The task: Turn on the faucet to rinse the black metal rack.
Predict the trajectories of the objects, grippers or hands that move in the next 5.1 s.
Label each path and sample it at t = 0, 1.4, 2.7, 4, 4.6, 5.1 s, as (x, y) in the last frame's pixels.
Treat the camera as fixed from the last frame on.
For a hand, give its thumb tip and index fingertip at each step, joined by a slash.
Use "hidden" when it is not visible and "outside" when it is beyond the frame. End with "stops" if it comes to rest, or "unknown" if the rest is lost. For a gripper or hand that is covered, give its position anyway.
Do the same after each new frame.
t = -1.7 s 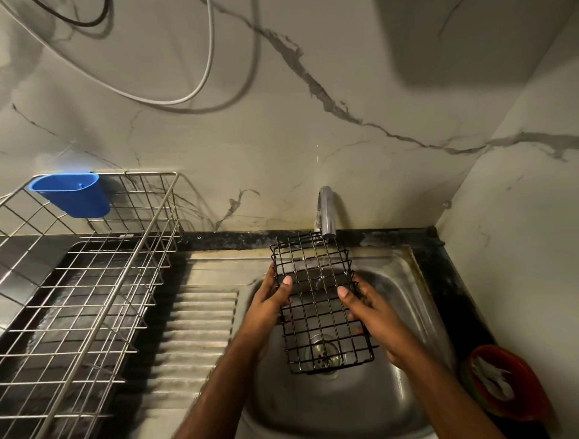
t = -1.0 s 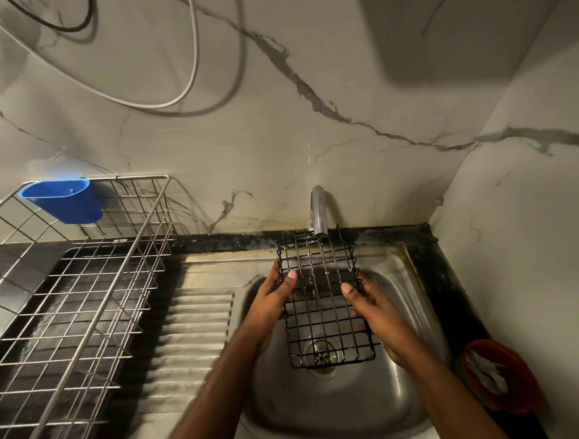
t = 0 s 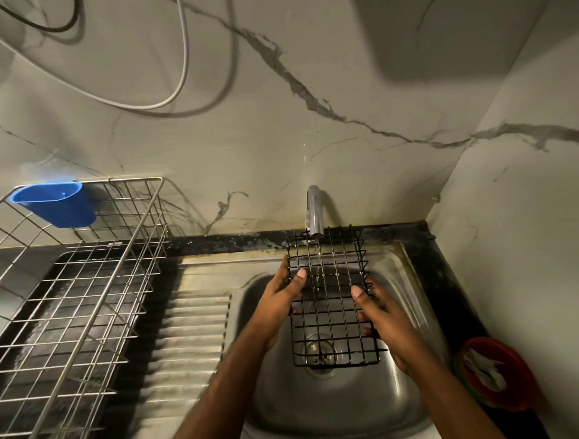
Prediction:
black wire rack: (331, 296) (343, 294) (339, 288) (326, 287) (332, 284) (336, 286)
left hand: (308, 271)/(289, 253) (323, 260)/(300, 245) (301, 262)/(302, 264) (289, 264)/(289, 272) (294, 264)/(296, 269) (298, 264)/(297, 268)
right hand: (353, 290)/(362, 274) (371, 290)/(373, 273) (366, 274)/(363, 274) (354, 271)/(349, 269) (359, 267)/(356, 266) (364, 270)/(359, 266)

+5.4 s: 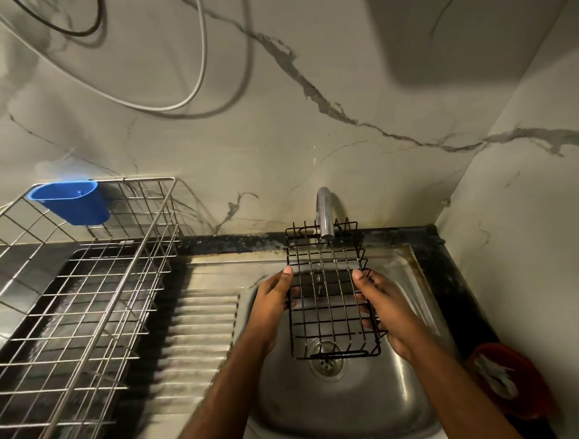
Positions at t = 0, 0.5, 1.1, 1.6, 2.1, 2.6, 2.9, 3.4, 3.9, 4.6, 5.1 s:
black wire rack: (329, 289) (320, 290) (312, 290) (306, 293) (308, 293) (304, 285) (303, 282) (310, 283) (318, 279) (327, 278) (338, 282)
left hand: (291, 270)/(300, 276) (279, 272)/(287, 277) (270, 273)/(283, 278) (264, 276)/(278, 279) (265, 277)/(275, 279) (262, 268)/(277, 275) (261, 265)/(275, 273) (270, 267)/(282, 271) (277, 258)/(286, 263) (288, 254)/(290, 261) (299, 255)/(298, 262)
right hand: (357, 272)/(353, 269) (346, 273)/(344, 270) (336, 273)/(337, 270) (330, 278)/(340, 267) (330, 279)/(342, 267) (327, 269)/(338, 258) (323, 266)/(336, 256) (332, 267)/(340, 258) (343, 265)/(348, 258) (352, 265)/(352, 263) (366, 271)/(362, 266)

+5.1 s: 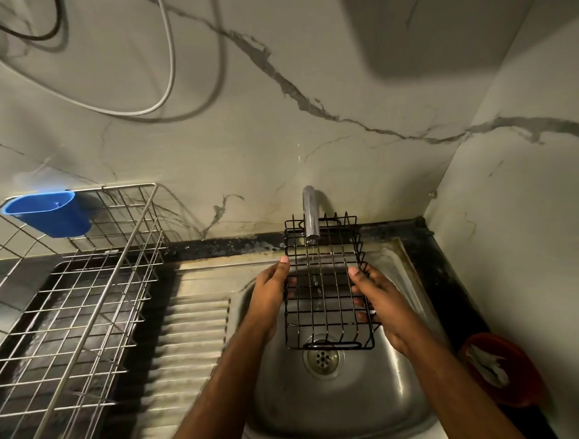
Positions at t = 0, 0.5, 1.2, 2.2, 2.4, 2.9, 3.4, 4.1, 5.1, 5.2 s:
black wire rack: (327, 281) (333, 280) (339, 282) (325, 272) (332, 270) (329, 273) (325, 278) (313, 273) stops
left hand: (285, 257)/(286, 263) (293, 254)/(293, 261) (305, 254)/(305, 261) (285, 243)/(282, 250) (292, 241)/(286, 248) (293, 245)/(290, 252) (289, 248)/(285, 256) (273, 247)/(267, 255) (269, 252)/(266, 261) (272, 252)/(268, 261)
right hand: (353, 269)/(349, 265) (360, 268)/(356, 266) (367, 271)/(364, 270) (351, 255)/(347, 257) (357, 253)/(353, 258) (355, 257)/(357, 256) (352, 263)/(350, 262) (337, 255)/(336, 258) stops

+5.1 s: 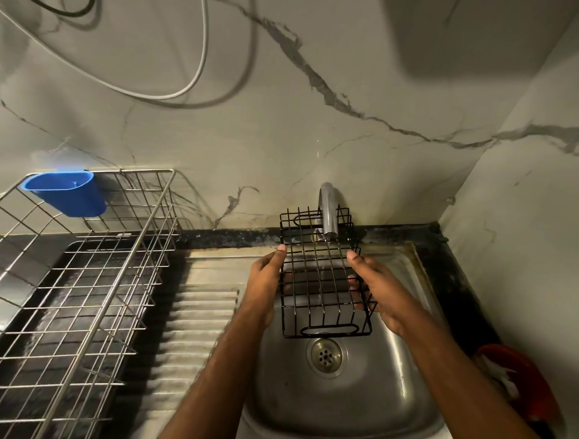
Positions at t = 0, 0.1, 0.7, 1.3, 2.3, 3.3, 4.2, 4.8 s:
black wire rack: (322, 272) (325, 271) (339, 269) (349, 270) (308, 271) (314, 273) (305, 276) (302, 269)
left hand: (284, 246)/(280, 255) (287, 247)/(281, 255) (301, 239)/(295, 244) (314, 239)/(303, 246) (267, 245)/(265, 254) (273, 248)/(271, 254) (242, 266)/(261, 285) (241, 267)/(260, 286)
right hand: (351, 253)/(348, 258) (354, 254)/(351, 258) (369, 254)/(364, 257) (381, 257)/(375, 260) (334, 249)/(335, 251) (352, 248)/(344, 257) (381, 241)/(350, 258) (347, 263)/(352, 261)

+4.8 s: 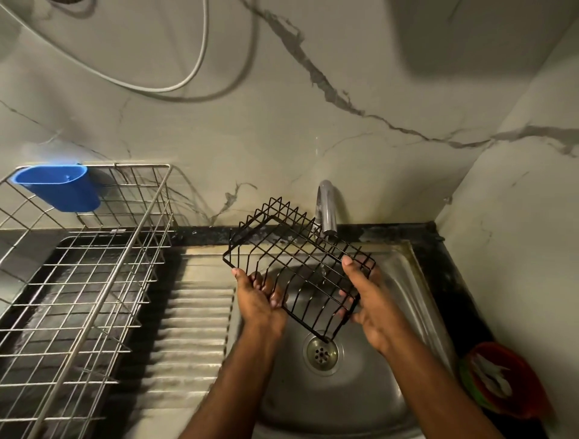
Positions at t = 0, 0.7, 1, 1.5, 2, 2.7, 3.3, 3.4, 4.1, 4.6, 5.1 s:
black wire rack: (300, 267) (298, 276) (309, 272) (316, 276) (308, 281) (292, 276) (276, 278) (276, 277) (282, 277) (272, 274) (277, 271)
left hand: (238, 264)/(258, 284) (269, 271)/(276, 274) (284, 265)/(280, 276) (288, 277)/(286, 283) (277, 288)/(280, 291) (263, 285)/(273, 287) (244, 289)/(259, 293) (243, 289)/(257, 292) (250, 287)/(261, 291) (244, 281)/(256, 291) (252, 281)/(258, 287)
right hand: (346, 262)/(350, 259) (342, 264)/(351, 243) (365, 252)/(374, 247) (363, 263)/(381, 251) (356, 267)/(374, 251) (337, 255)/(356, 239) (321, 255)/(341, 238) (319, 255)/(340, 238) (321, 264)/(345, 242) (312, 261)/(335, 237) (318, 259)/(341, 236)

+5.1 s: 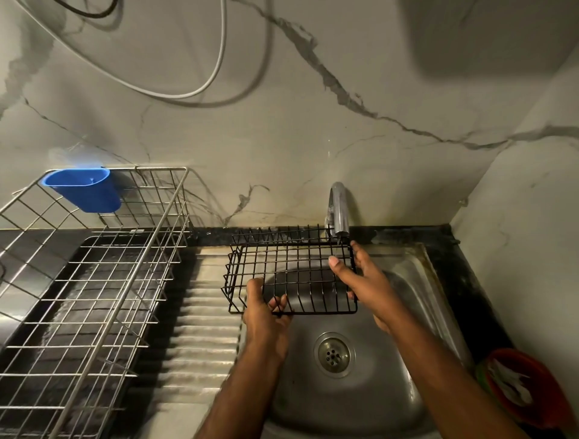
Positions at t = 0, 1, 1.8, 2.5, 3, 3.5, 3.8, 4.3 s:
black wire rack: (289, 272) (287, 266) (290, 264) (287, 262) (288, 262) (287, 261) (287, 260) (296, 264)
left hand: (265, 281)/(271, 286) (262, 264)/(269, 274) (271, 261)/(287, 276) (267, 251)/(284, 273) (261, 249)/(272, 267) (257, 250)/(263, 265) (256, 248)/(259, 262) (267, 253)/(278, 272)
right hand: (330, 259)/(354, 237) (329, 246)/(348, 235) (327, 266)/(347, 239) (321, 256)/(344, 236) (326, 250)/(344, 234) (321, 239)/(339, 233) (326, 238)/(333, 237) (334, 255)/(354, 238)

